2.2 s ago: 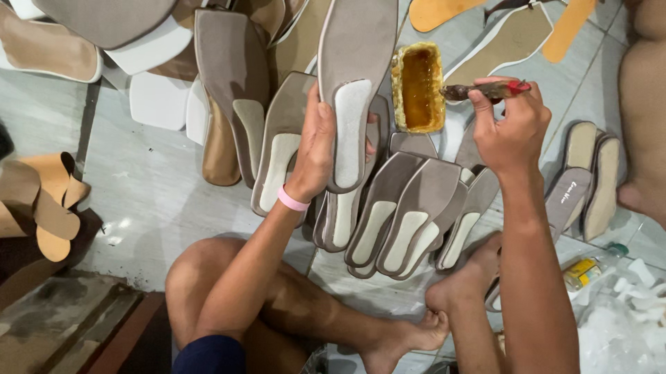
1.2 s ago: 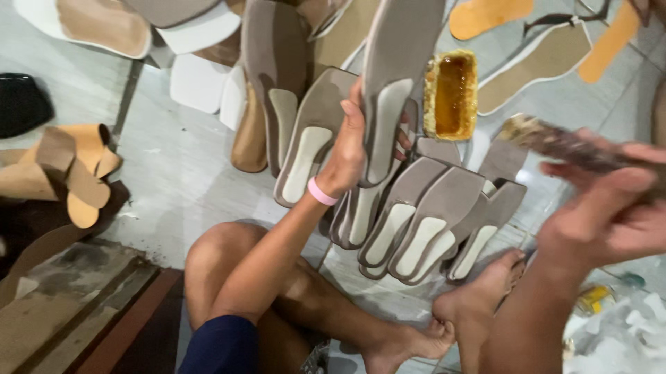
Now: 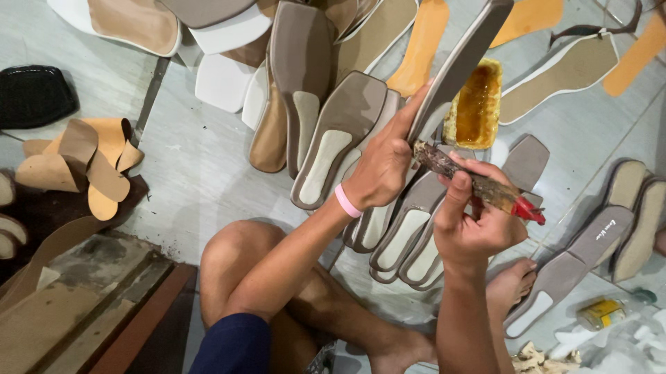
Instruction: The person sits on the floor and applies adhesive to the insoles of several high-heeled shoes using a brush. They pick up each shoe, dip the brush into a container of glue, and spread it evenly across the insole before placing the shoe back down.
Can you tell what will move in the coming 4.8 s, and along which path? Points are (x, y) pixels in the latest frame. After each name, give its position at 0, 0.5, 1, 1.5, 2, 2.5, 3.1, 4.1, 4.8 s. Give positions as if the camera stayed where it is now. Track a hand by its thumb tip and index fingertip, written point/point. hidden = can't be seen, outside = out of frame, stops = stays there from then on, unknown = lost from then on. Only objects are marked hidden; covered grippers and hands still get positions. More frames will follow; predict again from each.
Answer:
red-tipped glue brush: (479, 184) (517, 165) (529, 167) (539, 157) (530, 158) (492, 187) (481, 149) (416, 207) (423, 221)
taupe insole with white pad: (453, 83) (463, 101) (464, 128) (467, 131) (452, 110) (433, 92) (432, 91) (396, 78) (373, 73)
left hand: (403, 142)/(422, 87) (409, 145)/(436, 91) (401, 123)/(448, 101) (412, 138)/(442, 108) (392, 124)/(423, 88) (369, 109)/(403, 75) (382, 125)/(409, 78) (360, 98)/(382, 67) (332, 85)/(389, 75)
right hand: (463, 170)/(471, 162) (501, 156)/(508, 148) (506, 160)/(519, 150) (516, 149)/(523, 142) (523, 153)/(523, 142) (482, 179)/(484, 166) (469, 137)/(476, 124) (400, 193)/(416, 187) (405, 214)/(420, 204)

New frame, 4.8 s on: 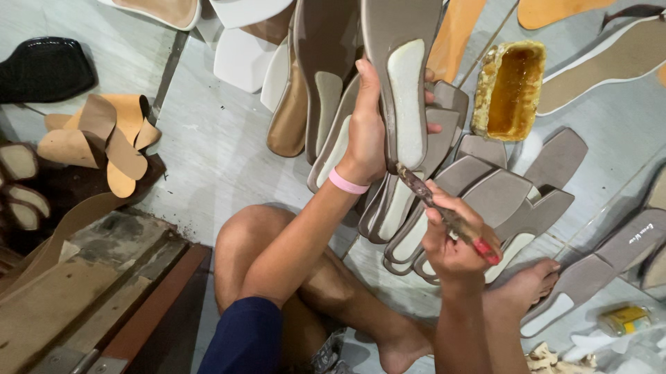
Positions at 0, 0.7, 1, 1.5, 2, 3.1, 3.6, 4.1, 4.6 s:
red-tipped glue brush: (448, 215) (584, 124) (549, 117) (566, 130) (485, 200) (480, 231) (454, 244) (504, 220) (482, 227)
taupe insole with white pad: (404, 52) (455, 74) (470, 76) (462, 71) (439, 56) (437, 56) (438, 62) (444, 68) (427, 62)
left hand: (358, 64)/(421, 55) (401, 75)/(458, 82) (411, 78)/(461, 81) (407, 73)/(462, 69) (384, 61)/(448, 60) (382, 58)/(457, 64) (387, 61)/(455, 66) (395, 64)/(465, 74) (380, 68)/(424, 48)
right hand: (430, 207)/(446, 196) (558, 134)/(574, 99) (520, 118)/(539, 93) (550, 131)/(559, 109) (472, 195)/(479, 182) (460, 226)/(470, 213) (438, 246)/(460, 224) (481, 221)/(496, 196) (461, 215)/(472, 206)

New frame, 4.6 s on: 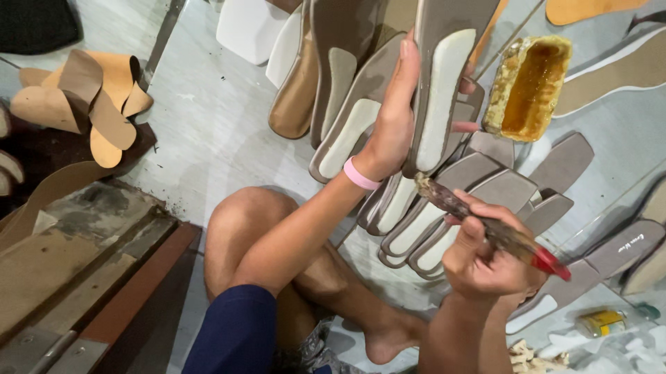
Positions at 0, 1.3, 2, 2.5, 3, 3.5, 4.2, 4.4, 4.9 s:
red-tipped glue brush: (491, 228) (474, 254) (588, 252) (597, 166) (621, 163) (617, 186) (531, 176) (486, 181) (474, 235)
taupe insole with white pad: (453, 47) (454, 55) (493, 65) (530, 79) (525, 76) (511, 78) (490, 74) (486, 74) (482, 66)
left hand: (402, 48)/(449, 31) (395, 44)/(478, 57) (426, 58)/(495, 73) (453, 76)/(505, 88) (448, 71)/(503, 84) (446, 69)/(501, 90) (433, 58)/(473, 73) (433, 57)/(480, 82) (427, 53)/(478, 72)
right hand: (471, 214)/(482, 205) (456, 260)/(475, 235) (564, 253)/(580, 228) (558, 172)/(587, 133) (593, 158)/(625, 139) (586, 174)/(617, 156) (491, 159)/(524, 144) (463, 153)/(485, 149) (449, 228)/(454, 209)

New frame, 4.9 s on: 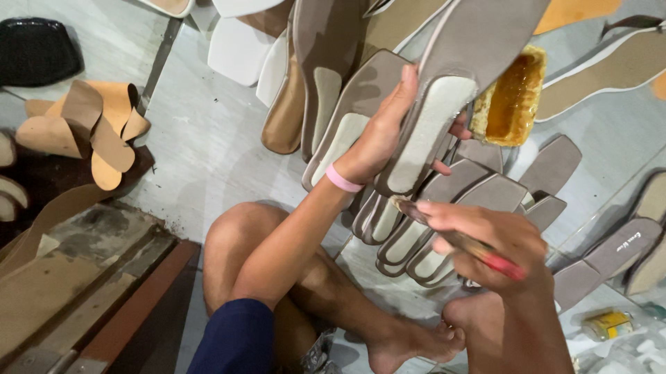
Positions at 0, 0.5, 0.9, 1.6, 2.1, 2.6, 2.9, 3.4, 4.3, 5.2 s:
red-tipped glue brush: (460, 239) (469, 215) (477, 203) (459, 251) (434, 245) (453, 195) (490, 176) (537, 258) (542, 362) outside
taupe insole with white pad: (458, 77) (459, 83) (460, 80) (444, 72) (443, 73) (457, 82) (458, 83) (451, 71) (358, 192) (336, 203)
left hand: (404, 68)/(456, 83) (410, 72)/(468, 95) (411, 73)/(470, 98) (395, 65)/(453, 78) (394, 70)/(449, 83) (407, 78)/(461, 98) (407, 80)/(459, 96) (406, 63)/(459, 77) (329, 205)/(370, 195) (345, 232)/(331, 190)
right hand: (437, 233)/(440, 214) (452, 217)/(452, 203) (454, 193)/(449, 191) (433, 242)/(443, 222) (415, 244)/(423, 224) (446, 195)/(436, 191) (481, 164)/(484, 155) (497, 250)/(495, 228) outside/(524, 357) outside/(459, 354)

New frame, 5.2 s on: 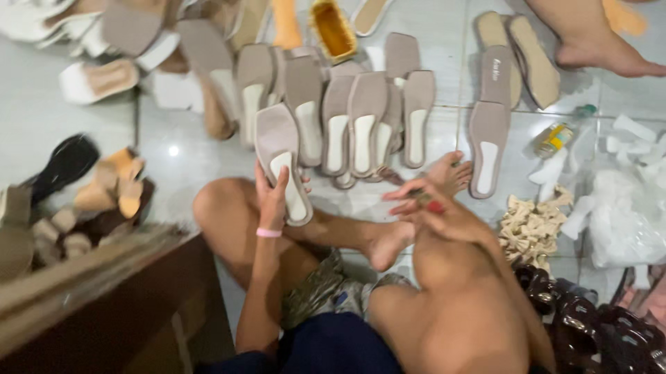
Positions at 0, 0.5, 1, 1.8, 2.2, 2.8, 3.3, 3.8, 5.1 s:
red-tipped glue brush: (421, 197) (436, 154) (414, 181) (430, 153) (431, 145) (432, 137) (430, 139) (428, 138) (506, 159)
taupe insole with white pad: (282, 162) (336, 109) (328, 149) (349, 128) (335, 130) (325, 127) (323, 117) stops
left hand: (286, 166)/(269, 151) (330, 128)/(305, 108) (324, 154)/(296, 138) (328, 130)/(314, 112) (321, 132)/(307, 117) (328, 154)/(309, 134) (344, 195)/(355, 172) (348, 197)/(362, 182) (348, 191)/(355, 180)
right hand: (406, 214)/(397, 195) (419, 178)/(418, 168) (413, 201)/(412, 196) (411, 164)/(424, 149) (414, 161)/(424, 138) (419, 156)/(423, 134) (421, 157)/(422, 138) (419, 157)/(420, 137) (468, 157)/(495, 152)

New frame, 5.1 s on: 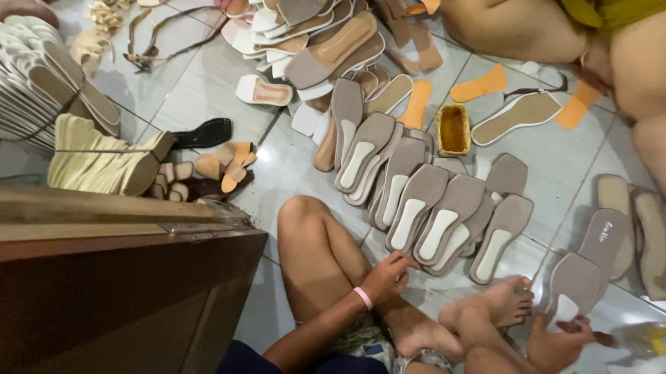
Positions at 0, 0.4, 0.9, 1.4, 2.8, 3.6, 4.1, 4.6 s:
red-tipped glue brush: (588, 333) (588, 322) (512, 265) (514, 268) (519, 271) (520, 277) (520, 276) (511, 273)
taupe insole with white pad: (570, 296) (573, 281) (460, 234) (419, 271) (404, 234) stops
left hand: (404, 273)/(416, 267) (415, 273)/(424, 264) (461, 247)/(462, 233) (414, 276)/(422, 262) (413, 239)/(411, 232) (416, 240)/(416, 234) (415, 239)/(416, 232) (410, 240)/(409, 232)
right hand: (542, 307)/(577, 320) (532, 297)/(579, 317) (472, 276)/(502, 264) (480, 273)/(508, 261) (490, 281)/(508, 265) (494, 283)/(508, 273) (493, 286)/(509, 271) (487, 283)/(503, 269)

